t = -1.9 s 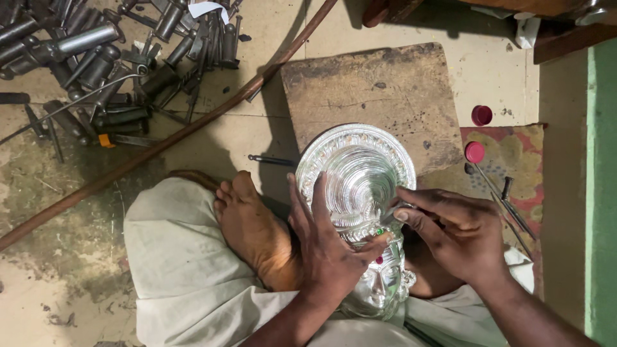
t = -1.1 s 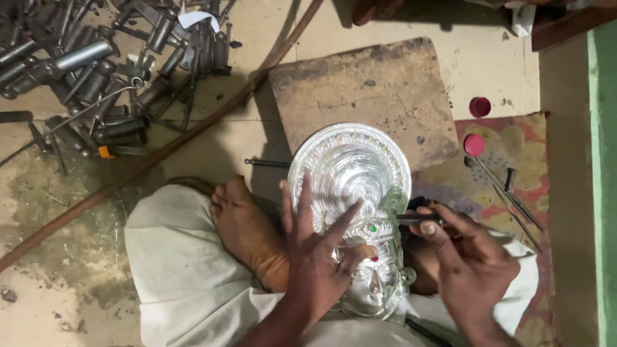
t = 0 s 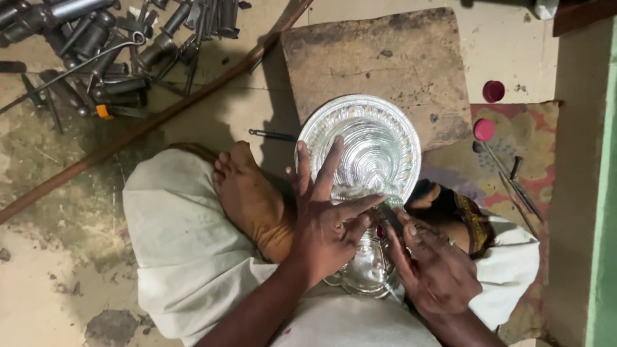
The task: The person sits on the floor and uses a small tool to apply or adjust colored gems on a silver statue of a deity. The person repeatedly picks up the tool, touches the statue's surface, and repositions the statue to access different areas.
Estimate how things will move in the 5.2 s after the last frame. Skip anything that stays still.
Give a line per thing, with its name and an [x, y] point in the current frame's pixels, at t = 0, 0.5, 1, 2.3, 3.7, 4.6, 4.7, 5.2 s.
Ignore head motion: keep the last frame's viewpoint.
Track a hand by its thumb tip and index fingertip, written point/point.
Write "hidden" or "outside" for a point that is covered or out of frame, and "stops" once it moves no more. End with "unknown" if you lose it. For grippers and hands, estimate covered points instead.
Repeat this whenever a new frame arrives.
silver deity face statue: [362, 191] [361, 196] [359, 192] [373, 190] [368, 192] [366, 206] [366, 213] [482, 223]
left hand: [361, 222]/[381, 204] [356, 223]/[380, 205] [356, 225]/[382, 204] [371, 220]/[380, 201] [368, 221]/[376, 202] [315, 181]/[316, 169] [312, 187]/[316, 174] [389, 194]/[395, 169]
right hand: [396, 238]/[413, 229] [388, 235]/[401, 227] [392, 237]/[409, 228] [409, 223]/[425, 213] [411, 221]/[428, 208] [415, 205]/[406, 201] [413, 213]/[403, 203] [537, 250]/[533, 224]

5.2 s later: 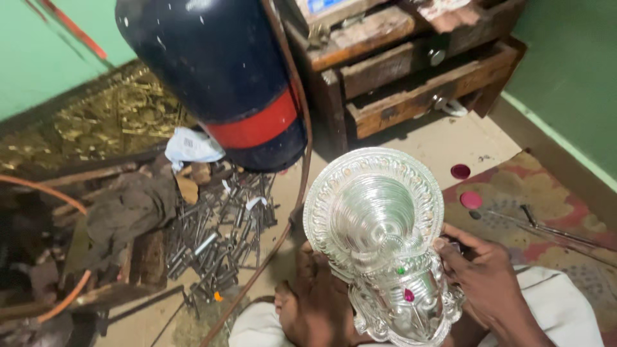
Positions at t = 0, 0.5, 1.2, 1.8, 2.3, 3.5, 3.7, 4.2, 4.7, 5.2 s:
silver deity face statue: [386, 249] [401, 244] [368, 273] [367, 267] [358, 211] [370, 265] [356, 263] [342, 242] [335, 240] [327, 229]
left hand: [314, 260]/[316, 246] [321, 262]/[327, 242] [333, 275]/[330, 251] [340, 282]/[331, 252] [356, 218]/[357, 186] [318, 236]/[328, 232] [306, 245]/[320, 237] [288, 236]/[308, 239] [284, 239]/[299, 256] [296, 289]/[301, 283]
right hand: [439, 246]/[435, 230] [470, 241]/[462, 217] [404, 271]/[388, 259] [402, 275]/[384, 263] [447, 258]/[434, 254] [436, 273]/[424, 274] [418, 272]/[408, 274] [400, 246]/[394, 243] [410, 232]/[409, 230] [501, 247]/[497, 243]

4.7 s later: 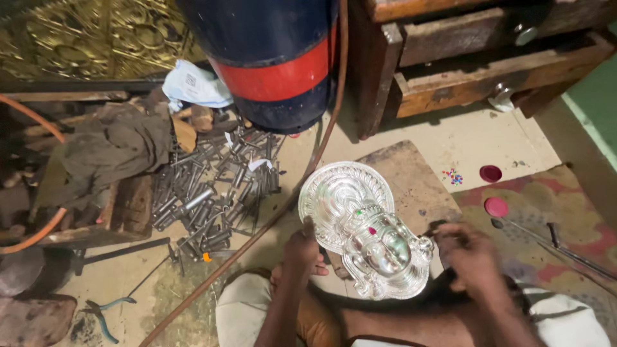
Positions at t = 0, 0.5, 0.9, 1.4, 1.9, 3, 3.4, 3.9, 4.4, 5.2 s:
silver deity face statue: [362, 231] [361, 220] [361, 220] [361, 220] [361, 220] [361, 220] [361, 220] [381, 211] [371, 213] [378, 205]
long thin metal file: hidden hidden hidden hidden hidden outside outside [497, 270] [435, 245] [428, 240]
left hand: [308, 219]/[318, 238] [320, 280]/[326, 274] [294, 282]/[284, 265] outside/[216, 342] [321, 307]/[299, 290] [439, 328]/[423, 301] [433, 299]/[421, 272] [423, 271]/[419, 244] [434, 266]/[427, 244] [435, 260]/[438, 247]
right hand: [446, 239]/[444, 235] [532, 268]/[527, 263] [522, 283]/[523, 272] [501, 309]/[498, 290] [554, 298]/[559, 297] outside outside [509, 302]/[504, 280] [454, 276]/[449, 256] [450, 278]/[441, 256]

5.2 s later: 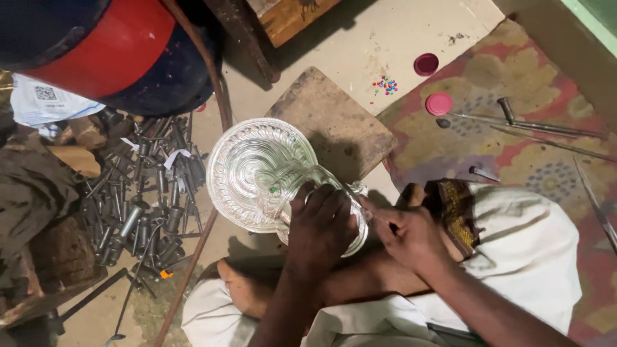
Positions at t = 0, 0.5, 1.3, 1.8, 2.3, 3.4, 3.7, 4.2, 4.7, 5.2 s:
long thin metal file: [353, 196] [351, 189] [351, 194] [355, 195] [357, 202] [367, 190] [352, 193] [354, 193] [354, 196] [356, 202]
right hand: [384, 229]/[370, 208] [380, 227]/[372, 215] [377, 225]/[367, 205] [383, 223]/[373, 205] [383, 222]/[373, 203] [382, 218]/[374, 202] [376, 218]/[366, 201] [381, 222]/[373, 208] [382, 218]/[371, 201] [375, 218]/[366, 202]

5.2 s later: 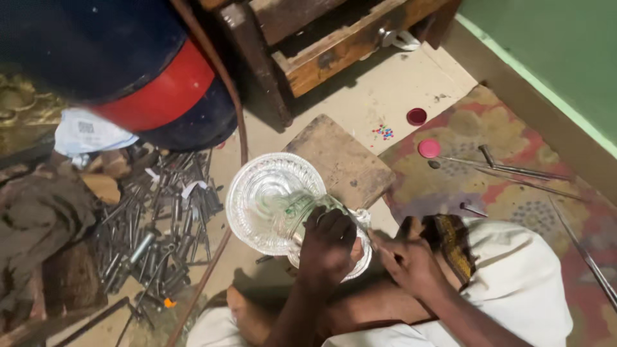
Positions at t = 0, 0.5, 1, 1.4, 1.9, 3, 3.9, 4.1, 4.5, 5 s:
silver deity face statue: [291, 212] [291, 209] [292, 211] [293, 214] [295, 213] [288, 212] [285, 219] [276, 221] [276, 226] [278, 230]
long thin metal file: [359, 224] [357, 217] [357, 218] [357, 221] [360, 221] [355, 220] [414, 194] [403, 191] [392, 198] [392, 198]
left hand: [356, 240]/[351, 228] [355, 237]/[349, 222] [358, 242]/[352, 231] [357, 242]/[352, 231] [358, 241]/[353, 229] [355, 246]/[350, 231] [345, 247]/[340, 230] [326, 257]/[312, 231] [262, 294]/[234, 276] [267, 285]/[285, 281]
right hand: [376, 239]/[367, 223] [375, 237]/[365, 221] [380, 245]/[371, 229] [377, 238]/[368, 226] [380, 242]/[369, 225] [378, 243]/[367, 225] [411, 202]/[411, 186] [395, 206]/[405, 186] [374, 223]/[369, 219] [355, 230]/[343, 234]

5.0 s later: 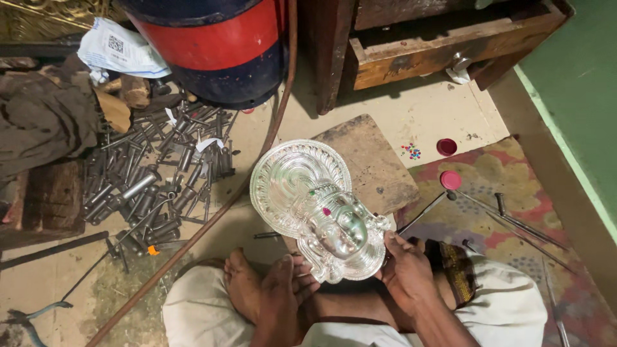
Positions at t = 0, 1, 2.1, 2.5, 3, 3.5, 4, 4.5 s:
silver deity face statue: [319, 209] [314, 218] [309, 214] [302, 207] [300, 202] [302, 198] [309, 200] [307, 192]
long thin metal file: [420, 213] [420, 213] [420, 213] [420, 213] [410, 214] [448, 215] [358, 243] [350, 233]
left hand: [287, 260]/[301, 261] [271, 245]/[253, 243] [270, 246]/[247, 246] [263, 246]/[251, 254] [293, 255]/[252, 239] [336, 268]/[342, 244] [346, 269]/[353, 246] [346, 274]/[349, 255]
right hand: [388, 232]/[373, 232] [366, 264]/[359, 247] [355, 278]/[358, 244] [351, 259]/[349, 244] [423, 207]/[428, 207] [442, 226]/[439, 210] [373, 267]/[370, 248] [367, 263]/[361, 245]

